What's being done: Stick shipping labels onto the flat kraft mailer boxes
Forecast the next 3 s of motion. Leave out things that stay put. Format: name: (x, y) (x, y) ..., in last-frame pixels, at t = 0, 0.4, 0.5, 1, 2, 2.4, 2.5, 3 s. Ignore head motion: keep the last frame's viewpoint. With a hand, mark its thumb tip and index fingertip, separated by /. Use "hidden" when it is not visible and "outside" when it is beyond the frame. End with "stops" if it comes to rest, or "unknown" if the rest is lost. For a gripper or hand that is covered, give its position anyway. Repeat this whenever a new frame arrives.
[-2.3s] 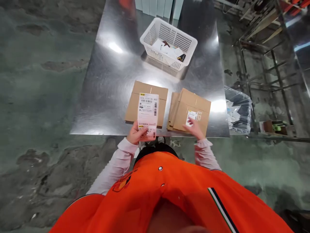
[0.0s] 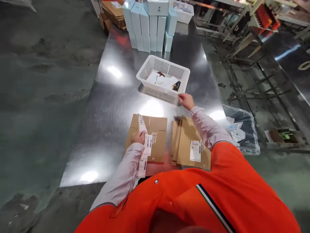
right hand: (178, 98)/(176, 96) (172, 82)/(169, 77) (171, 84)/(167, 77) unknown

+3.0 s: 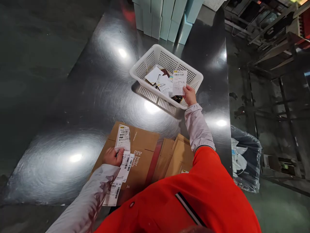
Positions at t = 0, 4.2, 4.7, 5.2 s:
strip of shipping labels: (121, 164) (84, 223) (87, 218) (91, 212)
flat kraft mailer box: (130, 159) (130, 159) (124, 161) (187, 220)
left hand: (122, 149)/(122, 152) (81, 232)/(93, 210) unknown
right hand: (182, 85)/(180, 85) (109, 173)/(115, 155) (138, 172)/(142, 164) (175, 203)/(177, 191)

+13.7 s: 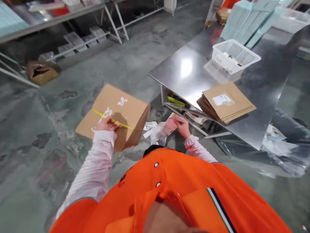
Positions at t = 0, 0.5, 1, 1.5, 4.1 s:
strip of shipping labels: (169, 126) (170, 94) (158, 58) (162, 65) (168, 66)
bundle of flat Sbeauty kraft boxes: hidden (169, 57) (175, 48) (170, 59) (175, 56)
yellow plastic strap: hidden (172, 55) (175, 48) (176, 65) hidden
flat Sbeauty kraft box: hidden (169, 52) (175, 46) (170, 57) (175, 55)
right hand: (173, 120)/(173, 119) (174, 87)/(174, 89) (177, 79)/(177, 80) (179, 86)/(178, 85) unknown

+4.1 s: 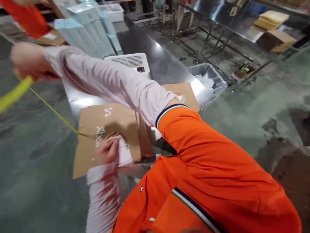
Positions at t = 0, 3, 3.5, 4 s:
strip of shipping labels: (123, 152) hidden hidden (69, 222)
bundle of flat Sbeauty kraft boxes: (110, 137) (121, 131) (123, 139) (115, 137)
flat Sbeauty kraft box: (109, 137) (120, 131) (119, 142) (104, 144)

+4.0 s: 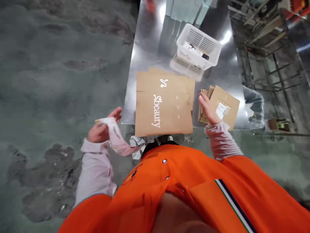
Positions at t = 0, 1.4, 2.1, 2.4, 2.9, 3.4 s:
strip of shipping labels: (115, 136) (179, 140) (174, 135) (172, 142) (168, 122) (163, 91)
flat Sbeauty kraft box: (165, 104) (165, 104) (165, 104) (165, 104) (180, 102) (223, 83)
white shipping label: hidden hidden (174, 108) (170, 102) (173, 105) (216, 99)
left hand: (110, 123)/(118, 116) (177, 130)/(174, 133) (184, 137)/(178, 129) (177, 155)/(172, 151) unknown
right hand: (199, 96)/(199, 92) (178, 135)/(175, 125) (176, 97)/(177, 96) (167, 97)/(170, 84) (177, 121)/(173, 111) (238, 109)/(236, 101)

